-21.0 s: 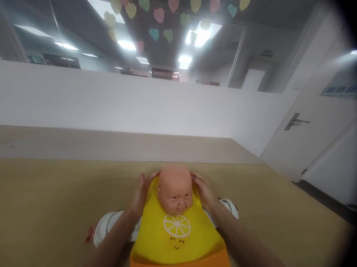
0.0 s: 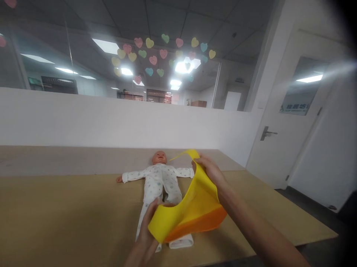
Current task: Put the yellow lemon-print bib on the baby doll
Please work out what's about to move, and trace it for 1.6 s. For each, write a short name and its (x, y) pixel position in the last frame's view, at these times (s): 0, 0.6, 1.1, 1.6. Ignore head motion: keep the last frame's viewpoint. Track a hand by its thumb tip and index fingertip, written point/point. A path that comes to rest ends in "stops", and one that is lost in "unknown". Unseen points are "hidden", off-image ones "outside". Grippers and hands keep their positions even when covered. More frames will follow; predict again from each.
yellow lemon-print bib with orange pocket: (192, 204) (188, 192) (175, 181) (168, 168)
right hand: (194, 160)/(195, 159) (189, 154)/(190, 156) (184, 145)/(185, 144) (175, 145)/(174, 145)

